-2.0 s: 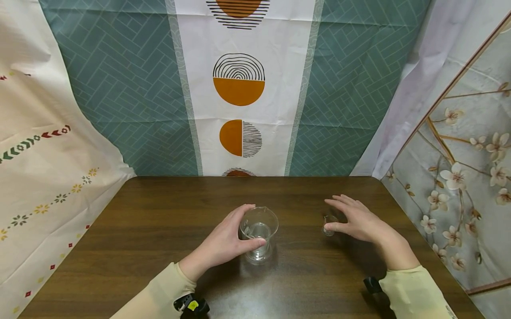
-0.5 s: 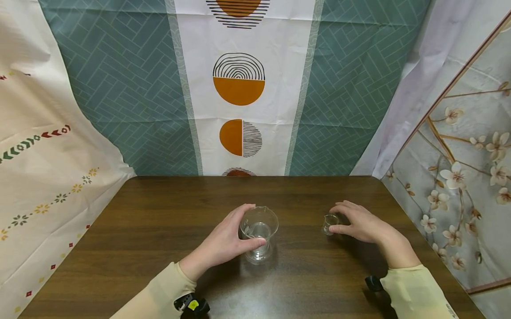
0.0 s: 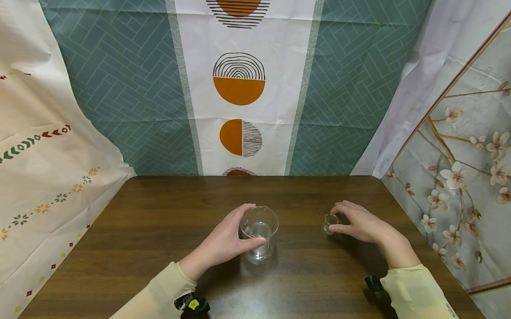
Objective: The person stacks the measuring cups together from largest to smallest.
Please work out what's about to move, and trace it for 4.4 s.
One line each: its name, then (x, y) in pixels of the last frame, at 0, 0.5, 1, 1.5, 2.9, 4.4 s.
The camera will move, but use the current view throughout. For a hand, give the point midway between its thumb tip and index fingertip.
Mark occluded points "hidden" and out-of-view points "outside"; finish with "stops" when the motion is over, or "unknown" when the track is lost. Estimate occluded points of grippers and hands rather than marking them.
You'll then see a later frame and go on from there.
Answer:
small clear glass measuring cup: (331, 224) (331, 225) (331, 224) (330, 225) (326, 221) (312, 214)
right hand: (328, 224) (328, 224) (327, 225) (327, 226) (322, 220) (311, 215)

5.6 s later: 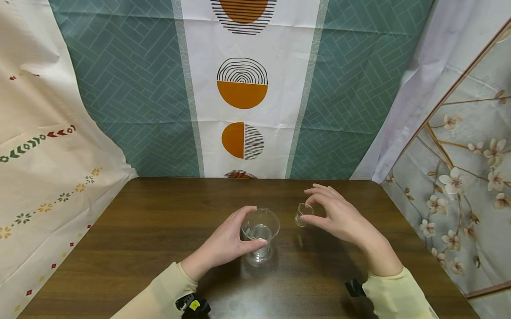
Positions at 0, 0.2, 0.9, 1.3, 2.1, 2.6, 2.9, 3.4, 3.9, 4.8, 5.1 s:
small clear glass measuring cup: (303, 215) (303, 216) (298, 214) (297, 214) (293, 212) (289, 210) (286, 209) (279, 210) (271, 214) (267, 222) (265, 223)
right hand: (303, 215) (302, 216) (298, 214) (296, 215) (292, 213) (288, 211) (285, 210) (278, 211) (270, 215) (264, 221) (263, 223)

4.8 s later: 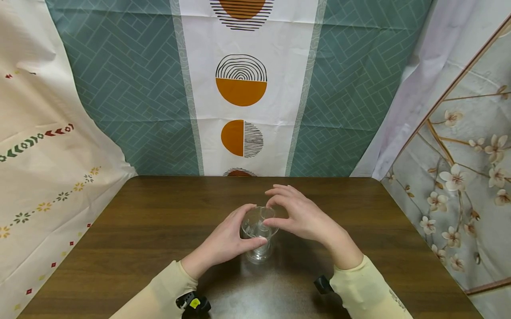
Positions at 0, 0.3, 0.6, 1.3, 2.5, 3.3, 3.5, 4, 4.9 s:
small clear glass measuring cup: (267, 220) (265, 222) (265, 223) (264, 225) (261, 229) (260, 234) stops

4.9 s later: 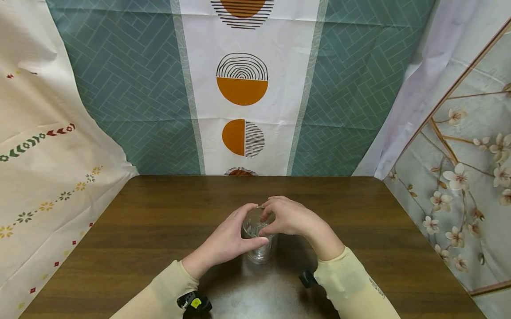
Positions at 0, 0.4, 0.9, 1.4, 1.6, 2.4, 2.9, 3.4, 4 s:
right hand: (260, 231) (260, 231) (259, 229) (259, 224) (259, 222) (259, 221) (261, 221) (264, 219) (267, 220)

